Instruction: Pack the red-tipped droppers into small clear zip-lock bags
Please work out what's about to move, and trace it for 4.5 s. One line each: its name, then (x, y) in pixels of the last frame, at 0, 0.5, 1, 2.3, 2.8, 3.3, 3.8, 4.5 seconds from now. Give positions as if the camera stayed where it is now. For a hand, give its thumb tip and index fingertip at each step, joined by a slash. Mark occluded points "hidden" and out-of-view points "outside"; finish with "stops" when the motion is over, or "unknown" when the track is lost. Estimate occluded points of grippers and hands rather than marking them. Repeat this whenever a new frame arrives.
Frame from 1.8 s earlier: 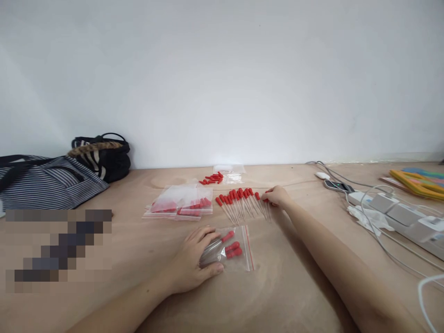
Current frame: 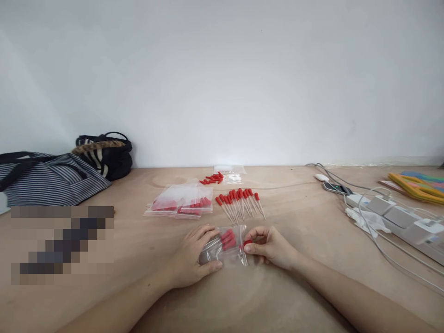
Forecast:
clear zip-lock bag: (223, 246) (222, 246) (222, 248) (223, 245) (221, 244) (218, 233) stops
red-tipped dropper: (237, 248) (224, 254) (219, 259) hidden hidden hidden hidden hidden
left hand: (219, 264)/(221, 235) (220, 262)/(222, 234) (218, 265)/(220, 232) (216, 260)/(228, 250) (213, 247)/(223, 243) (209, 248)/(224, 245) (210, 254)/(219, 251) (207, 251)/(213, 253)
right hand: (244, 248)/(245, 244) (237, 251)/(237, 247) (236, 261)/(237, 262) (247, 246)/(238, 247) (242, 246)/(241, 247) (236, 238)/(236, 242) (239, 239)/(239, 240) (242, 239)/(242, 244)

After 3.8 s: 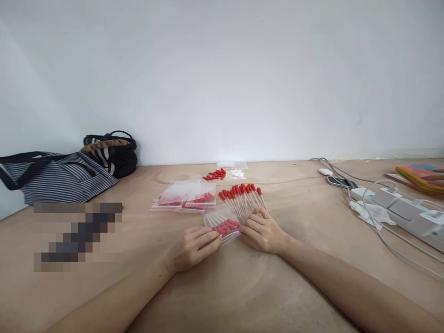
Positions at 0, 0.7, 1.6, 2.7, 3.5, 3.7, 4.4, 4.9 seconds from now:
clear zip-lock bag: (221, 225) (225, 225) (225, 223) (222, 222) (256, 189) (278, 178) (279, 190) (282, 190)
clear zip-lock bag: hidden hidden hidden hidden (178, 191) (176, 192) (212, 236) (211, 235)
left hand: (214, 245)/(222, 242) (211, 243)/(216, 244) (218, 239)/(223, 238) (210, 237)/(215, 238) (183, 203)/(186, 196) (182, 202)/(186, 198) (221, 267)/(227, 243) (227, 257)/(233, 223)
right hand: (242, 231)/(242, 232) (244, 231)/(245, 236) (234, 233)/(235, 236) (239, 228)/(236, 232) (272, 191)/(269, 194) (286, 184)/(285, 186) (271, 198)/(271, 200) unknown

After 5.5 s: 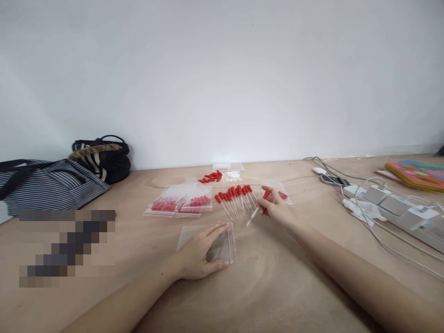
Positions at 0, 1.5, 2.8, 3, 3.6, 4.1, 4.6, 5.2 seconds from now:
clear zip-lock bag: (207, 243) (221, 242) (220, 245) stops
red-tipped dropper: (259, 207) (225, 249) (216, 249) (216, 250) (217, 251) (216, 252) hidden hidden
red-tipped dropper: hidden (253, 198) (260, 189) (262, 204) (244, 233) (240, 237) (220, 254) hidden
left hand: (225, 265)/(230, 227) (219, 263)/(221, 225) (218, 265)/(225, 234) (219, 265)/(226, 233) (218, 264)/(225, 233) (219, 267)/(224, 232) (219, 267)/(224, 232) (217, 260)/(224, 233)
right hand: (257, 197)/(261, 188) (239, 243)/(240, 231) (254, 188)/(257, 178) (258, 196)/(265, 184) (250, 214)/(249, 217) (249, 237)/(251, 229) (234, 250)/(233, 251) (252, 198)/(251, 195)

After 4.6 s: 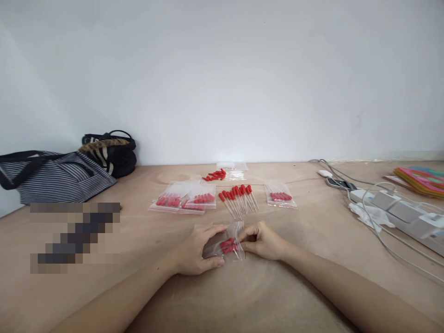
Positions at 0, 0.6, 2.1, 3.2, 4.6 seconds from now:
red-tipped dropper: (253, 198) (253, 198) (250, 229) (222, 248) hidden
right hand: (237, 248)/(235, 249) (256, 197)/(255, 194) (253, 221)/(257, 218) (236, 246)/(236, 247) unknown

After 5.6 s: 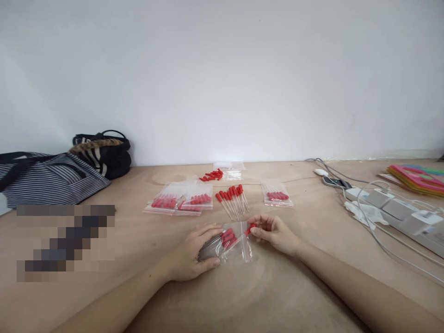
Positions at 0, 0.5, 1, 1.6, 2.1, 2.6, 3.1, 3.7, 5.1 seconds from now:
clear zip-lock bag: (226, 243) (224, 243) (222, 240) (224, 239) (225, 240) (224, 240) (224, 240) (221, 240) (230, 227)
red-tipped dropper: (241, 237) (227, 251) hidden hidden hidden hidden hidden hidden hidden
red-tipped dropper: hidden hidden (244, 197) (244, 197) (244, 197) (254, 220) (240, 245) (221, 250) hidden
right hand: (250, 233)/(249, 228) (240, 251)/(241, 250) (239, 239)/(240, 238) (245, 194)/(248, 191) (245, 191)/(244, 187) (256, 212)/(260, 204) (247, 249)/(246, 245) (235, 250)/(238, 246) (243, 237)/(240, 224)

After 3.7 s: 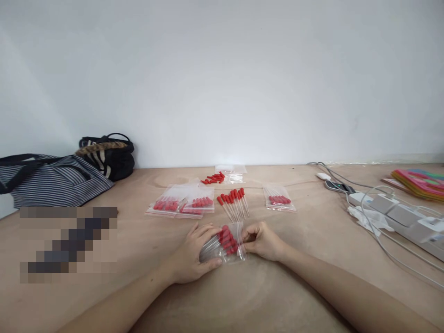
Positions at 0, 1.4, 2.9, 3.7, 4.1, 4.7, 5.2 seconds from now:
clear zip-lock bag: (223, 243) (232, 231) (231, 225) stops
left hand: (219, 261)/(223, 231) (227, 266)/(220, 249) (223, 238)/(219, 248) (218, 251)/(219, 242) (213, 241)/(219, 241) (213, 239)/(220, 242) (218, 238)/(224, 240)
right hand: (237, 254)/(240, 250) (245, 240)/(243, 227) (234, 238)/(242, 237) (245, 239)/(244, 239) (247, 237)/(245, 237) (249, 240)/(249, 241) (246, 239)/(245, 241)

